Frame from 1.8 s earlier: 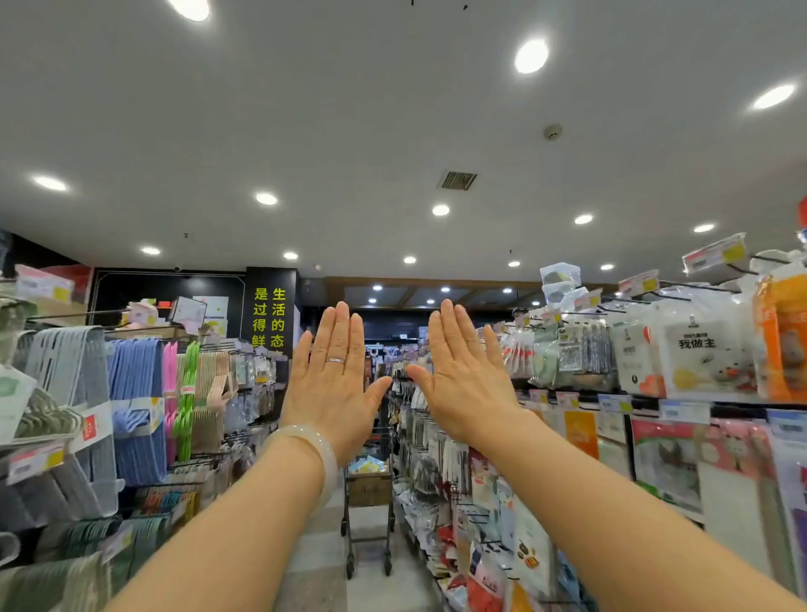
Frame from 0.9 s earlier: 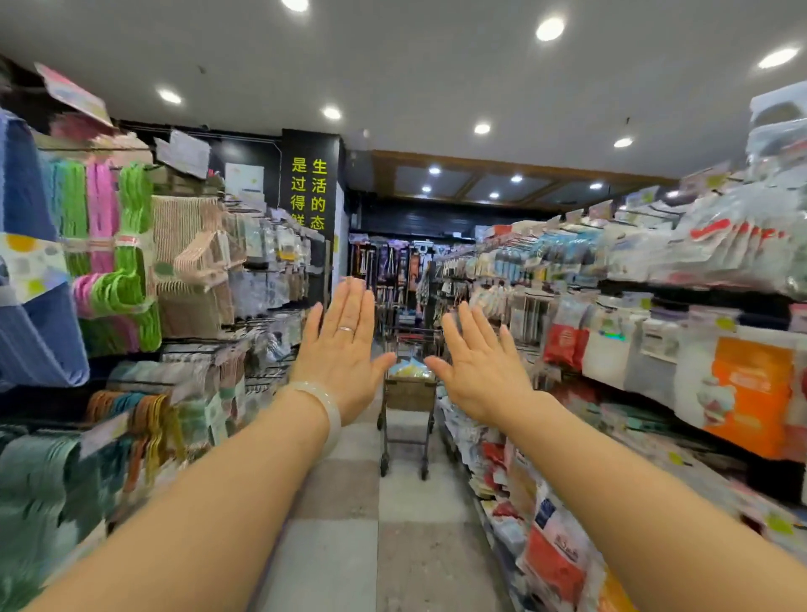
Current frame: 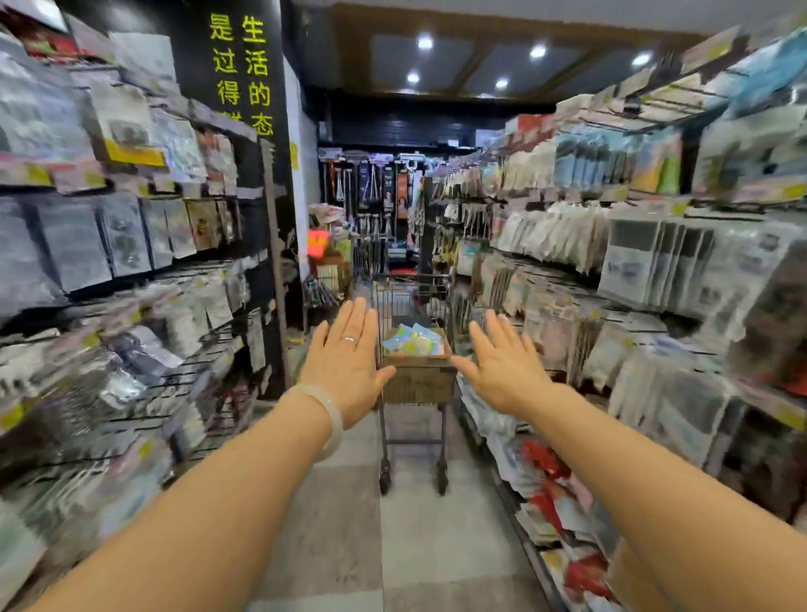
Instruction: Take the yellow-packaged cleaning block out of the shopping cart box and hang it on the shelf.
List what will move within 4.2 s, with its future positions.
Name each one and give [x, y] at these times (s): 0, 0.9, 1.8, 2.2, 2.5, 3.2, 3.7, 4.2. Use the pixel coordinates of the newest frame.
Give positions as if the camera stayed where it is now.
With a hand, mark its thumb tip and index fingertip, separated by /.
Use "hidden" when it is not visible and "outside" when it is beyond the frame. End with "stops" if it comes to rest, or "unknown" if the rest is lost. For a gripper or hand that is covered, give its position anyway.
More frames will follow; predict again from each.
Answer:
blue pack with yellow cleaning block: hidden [400, 318] [408, 341] [423, 344] [423, 350] [433, 316] [459, 279] [487, 264]
left hand: [394, 358]/[372, 300] [395, 322]/[390, 309] [407, 332]/[405, 334] [421, 341]/[413, 340] [419, 343]/[413, 344] [429, 312]/[422, 316] [454, 270]/[456, 279] [483, 260]/[491, 264]
right hand: [451, 353]/[469, 317] [423, 315]/[432, 308] [418, 335]/[421, 335] [439, 339]/[437, 336] [429, 340]/[437, 350] [438, 310]/[444, 314] [467, 277]/[474, 279] [498, 263]/[503, 261]

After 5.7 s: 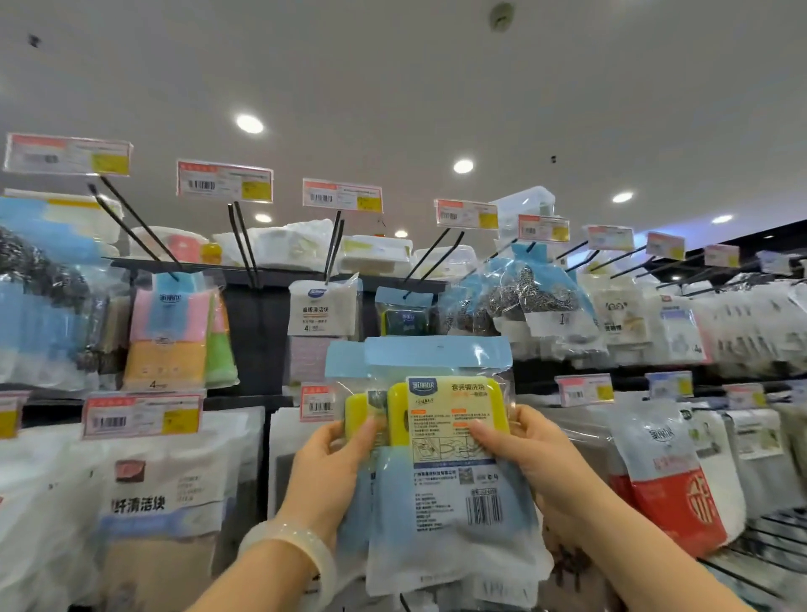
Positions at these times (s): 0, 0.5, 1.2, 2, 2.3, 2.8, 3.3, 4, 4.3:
blue pack with yellow cleaning block: [451, 457] [468, 411] [467, 292] [458, 306] [437, 310] [472, 276] [472, 276] [472, 276] hidden
blue pack with yellow cleaning block: [353, 442] [376, 398] [383, 408] [379, 388] [385, 389] [427, 368] [479, 324] [467, 293] [467, 303]
left hand: [379, 418]/[379, 421] [384, 376]/[388, 380] [343, 375]/[346, 384] [338, 355]/[344, 366] [348, 357]/[351, 365] [391, 339]/[391, 346] [456, 311]/[440, 264] [446, 282]/[433, 237] [441, 290]/[428, 249]
right hand: [468, 431]/[472, 415] [491, 386]/[487, 377] [480, 261]/[485, 274] [470, 283]/[486, 290] [442, 313]/[437, 286] [451, 297]/[447, 288] [494, 276]/[493, 252] [486, 250]/[486, 241] [480, 261]/[483, 255]

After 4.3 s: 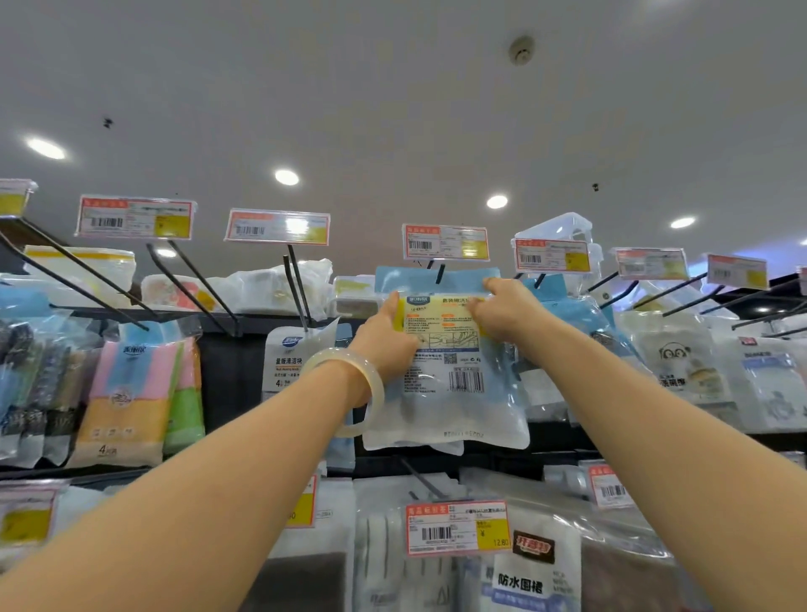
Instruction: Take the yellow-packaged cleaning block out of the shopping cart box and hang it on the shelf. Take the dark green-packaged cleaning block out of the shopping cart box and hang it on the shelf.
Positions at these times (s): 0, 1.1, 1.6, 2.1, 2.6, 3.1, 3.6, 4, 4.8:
blue pack with yellow cleaning block: [444, 356] [414, 373] [419, 366] stops
left hand: [413, 339]/[401, 287] [371, 428]/[367, 357] [72, 603]/[86, 448] unknown
right hand: [467, 300]/[476, 293] [399, 399]/[413, 362] [144, 560]/[175, 436] unknown

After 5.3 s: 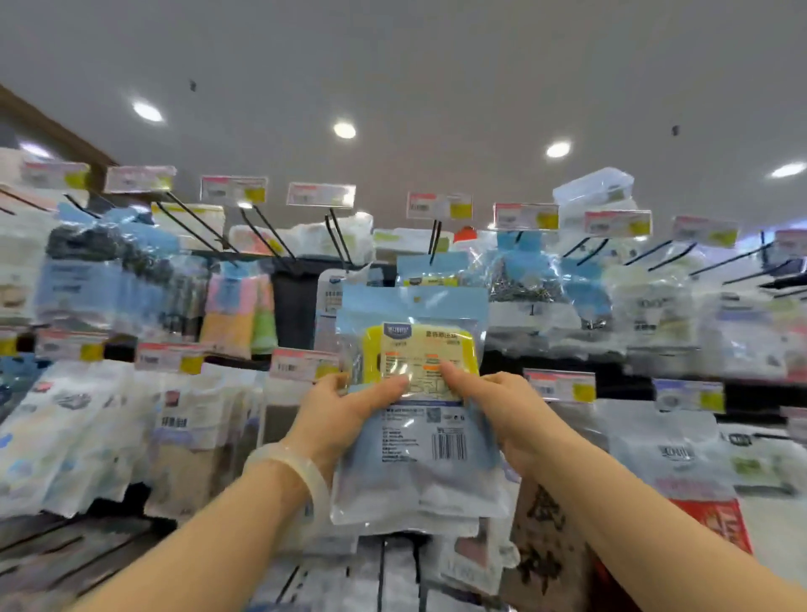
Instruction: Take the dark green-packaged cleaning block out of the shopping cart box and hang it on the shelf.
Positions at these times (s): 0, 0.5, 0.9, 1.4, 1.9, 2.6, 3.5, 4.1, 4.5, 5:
blue pack with yellow cleaning block: [414, 401] [417, 335] [438, 294] [434, 284] [437, 294] [437, 300] hidden hidden hidden hidden
blue pack with dark green cleaning block: hidden [373, 420] [357, 348] [323, 324] [326, 323] [346, 324] [430, 292] [432, 296] [427, 298] [423, 302]
left hand: [410, 385]/[382, 372] [402, 309]/[381, 316] [341, 290]/[338, 307] [295, 277]/[294, 293] [295, 275]/[296, 286] [321, 278]/[318, 291] [414, 280]/[391, 233] [416, 285]/[404, 246] [405, 313]/[405, 269] [334, 389]/[332, 336]
right hand: [434, 366]/[437, 393] [430, 296]/[449, 280] [449, 257]/[466, 239] [447, 247]/[469, 230] [445, 265]/[467, 241] [410, 318]/[420, 292] [451, 258]/[465, 232] [449, 276]/[463, 248] [433, 317]/[433, 285] [344, 393]/[336, 354]

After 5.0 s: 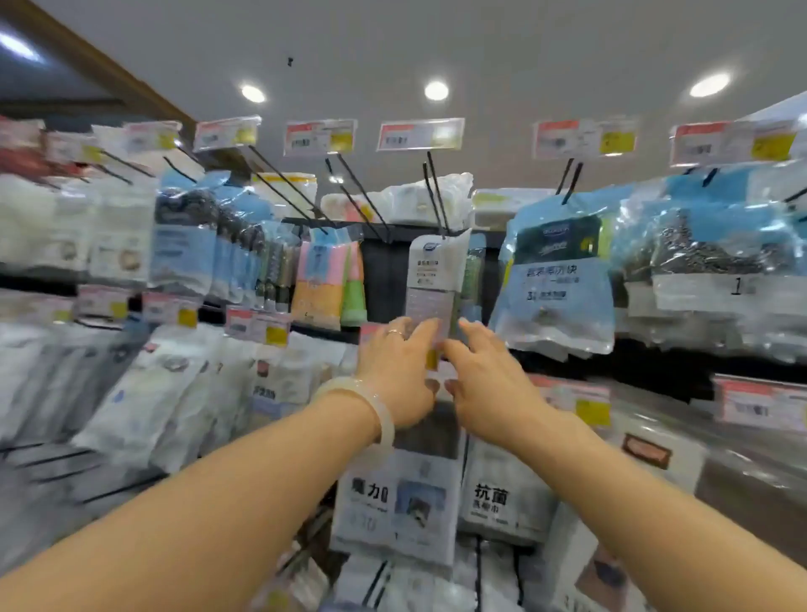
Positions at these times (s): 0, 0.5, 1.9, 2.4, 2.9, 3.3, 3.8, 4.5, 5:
blue pack with dark green cleaning block: hidden hidden outside outside outside outside [462, 467] [559, 255] [562, 259]
left hand: [435, 377]/[434, 311] outside unknown
right hand: [447, 383]/[437, 333] outside unknown

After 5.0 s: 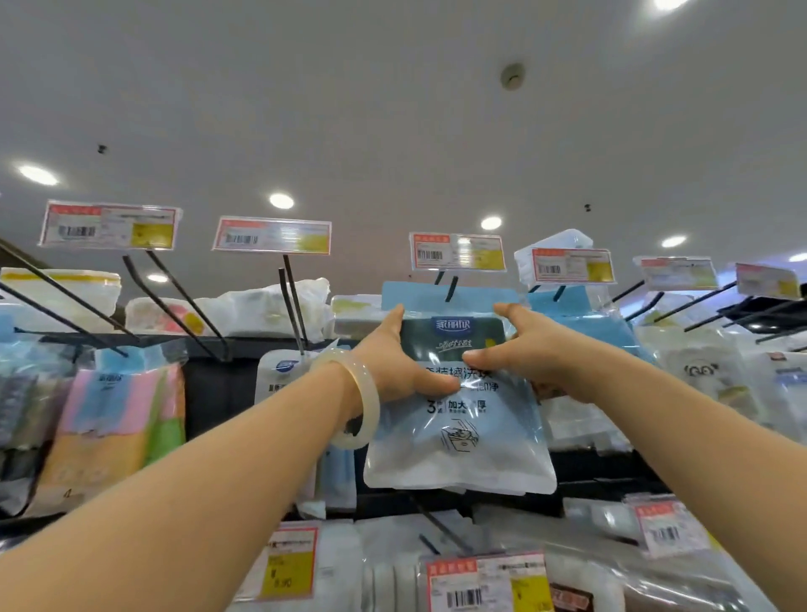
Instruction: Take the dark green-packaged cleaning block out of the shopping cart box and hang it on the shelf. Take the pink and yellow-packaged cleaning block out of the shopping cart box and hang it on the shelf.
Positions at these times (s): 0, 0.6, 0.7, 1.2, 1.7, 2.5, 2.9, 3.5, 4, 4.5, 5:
blue pack with dark green cleaning block: [454, 385] [446, 389] [451, 386] [477, 424] hidden hidden hidden hidden hidden hidden hidden
left hand: [459, 379]/[404, 299] [442, 437]/[409, 340] [443, 461]/[423, 364] outside/[157, 503] unknown
right hand: [460, 353]/[487, 301] [463, 415]/[456, 337] [469, 414]/[457, 348] outside/[235, 503] unknown

